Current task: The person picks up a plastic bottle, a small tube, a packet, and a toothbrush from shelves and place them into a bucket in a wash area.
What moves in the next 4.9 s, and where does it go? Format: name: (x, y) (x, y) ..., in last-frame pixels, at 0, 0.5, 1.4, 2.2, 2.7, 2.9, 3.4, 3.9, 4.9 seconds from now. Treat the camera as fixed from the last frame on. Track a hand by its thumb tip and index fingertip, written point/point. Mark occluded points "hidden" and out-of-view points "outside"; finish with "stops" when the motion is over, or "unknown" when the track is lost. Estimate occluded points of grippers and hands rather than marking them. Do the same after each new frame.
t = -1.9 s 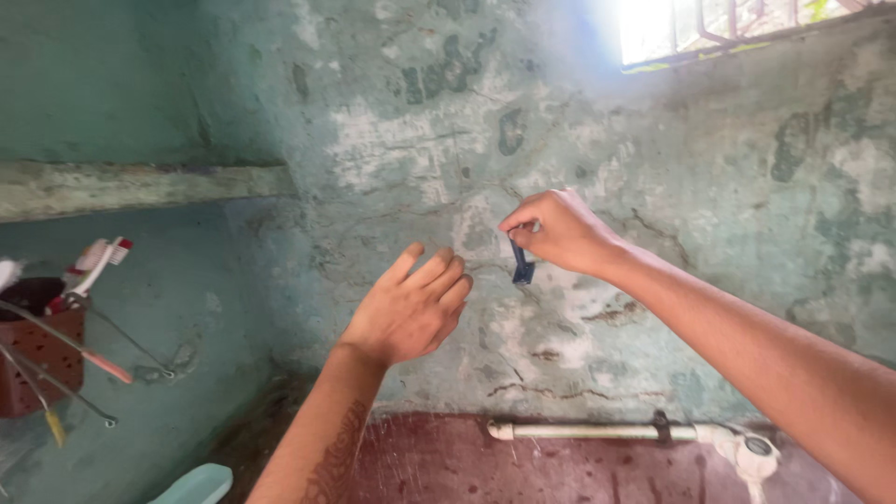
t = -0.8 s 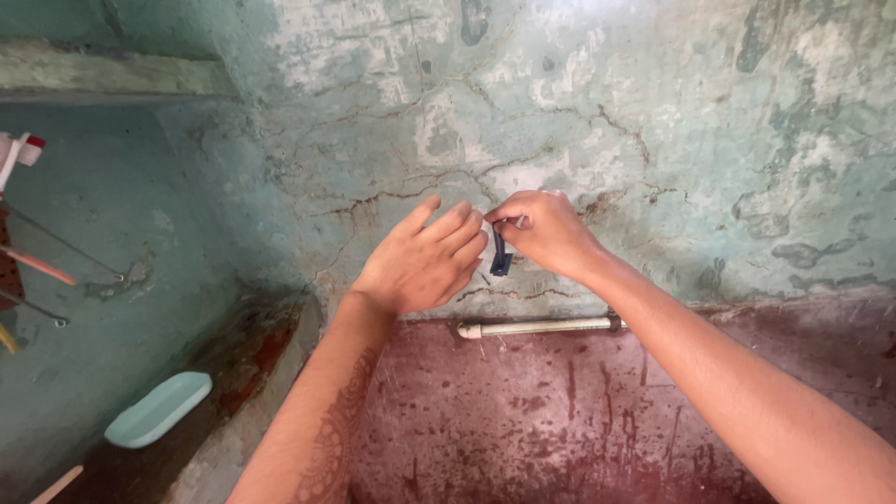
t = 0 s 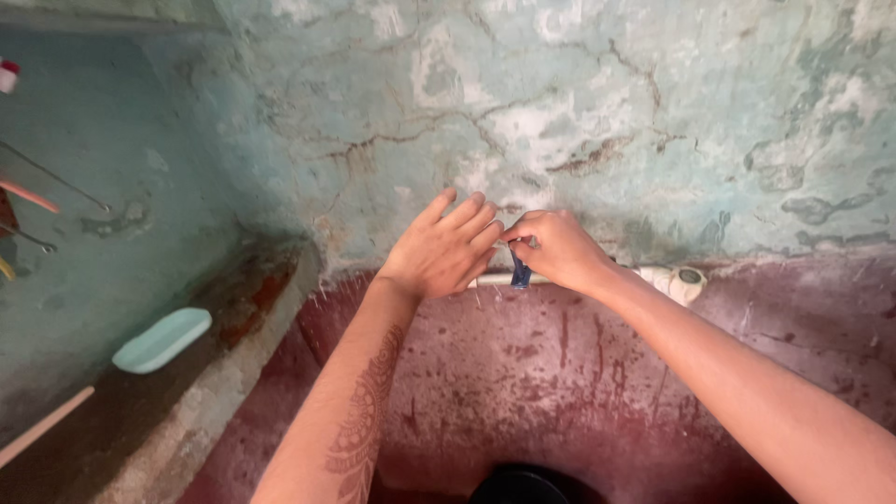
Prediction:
dark blue disposable razor: (519, 269) (509, 354) hidden hidden hidden hidden hidden hidden hidden
left hand: (490, 255)/(491, 224) (479, 316)/(479, 293) (494, 343)/(494, 328) (491, 342)/(490, 330) (505, 345)/(506, 332) (505, 343)/(507, 329) (478, 318)/(485, 297) (398, 271)/(404, 245) (208, 98)/(209, 58)
right hand: (517, 246)/(503, 237) (504, 332)/(493, 326) (519, 346)/(508, 343) (520, 343)/(510, 341) (534, 343)/(523, 341) (534, 343)/(524, 341) (508, 315)/(497, 314) (470, 255)/(458, 251) (355, 81)/(344, 90)

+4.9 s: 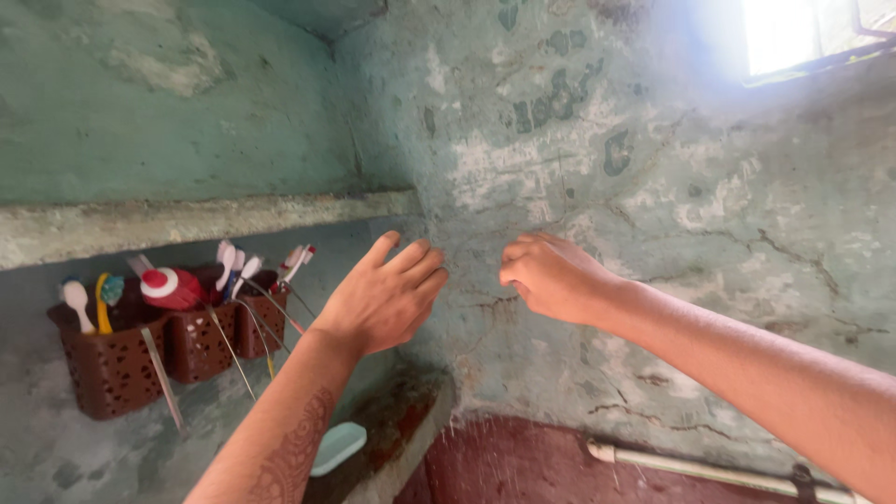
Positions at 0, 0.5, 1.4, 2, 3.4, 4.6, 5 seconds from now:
left hand: (426, 300)/(433, 278) (355, 212)/(358, 191) (201, 121)/(202, 95) (266, 146)/(229, 110) (267, 156)/(233, 123) stops
right hand: (520, 284)/(511, 289) (469, 213)/(458, 217) (406, 119)/(395, 118) (390, 146)/(382, 149) (411, 183)/(407, 171) (410, 180)/(406, 180) (416, 183)/(410, 180)

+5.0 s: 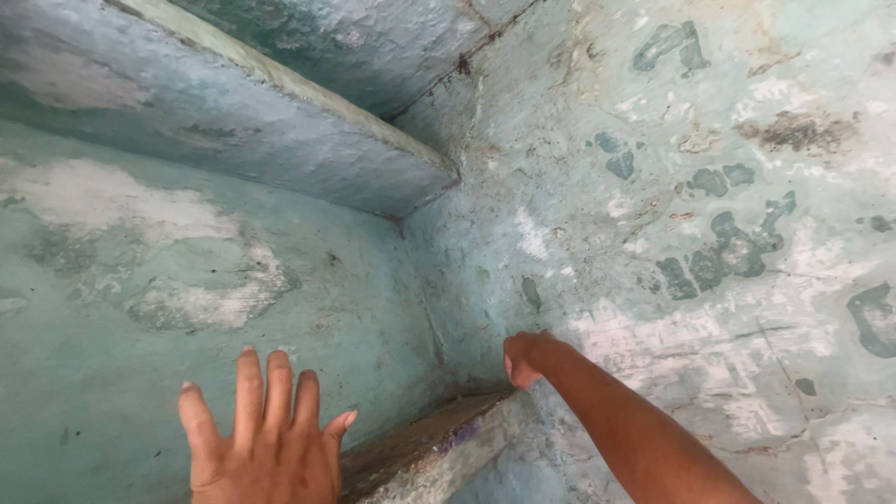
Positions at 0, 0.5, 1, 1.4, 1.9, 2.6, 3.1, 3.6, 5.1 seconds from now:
thin wire-like stick: hidden hidden (472, 373) (580, 467) outside outside hidden hidden hidden
left hand: (342, 419)/(296, 373) (342, 417)/(297, 373) (340, 416)/(303, 362) (438, 469)/(434, 413) outside outside unknown
right hand: (529, 384)/(518, 379) (526, 386)/(521, 387) (535, 365)/(538, 362) (676, 453)/(678, 448) outside unknown

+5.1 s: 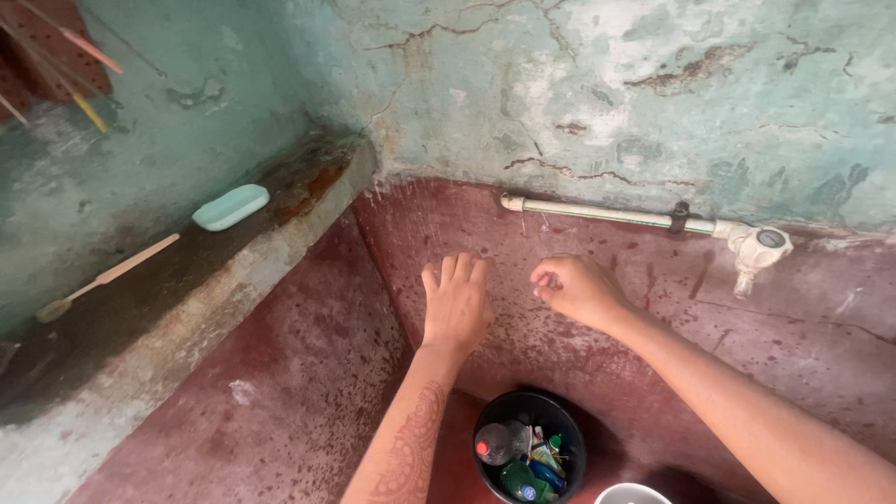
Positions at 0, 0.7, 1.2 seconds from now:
left hand: (479, 292)/(488, 260) (274, 259)/(273, 217) (128, 251)/(125, 186)
right hand: (537, 291)/(535, 282) (348, 256)/(342, 250) (227, 216)/(221, 217)

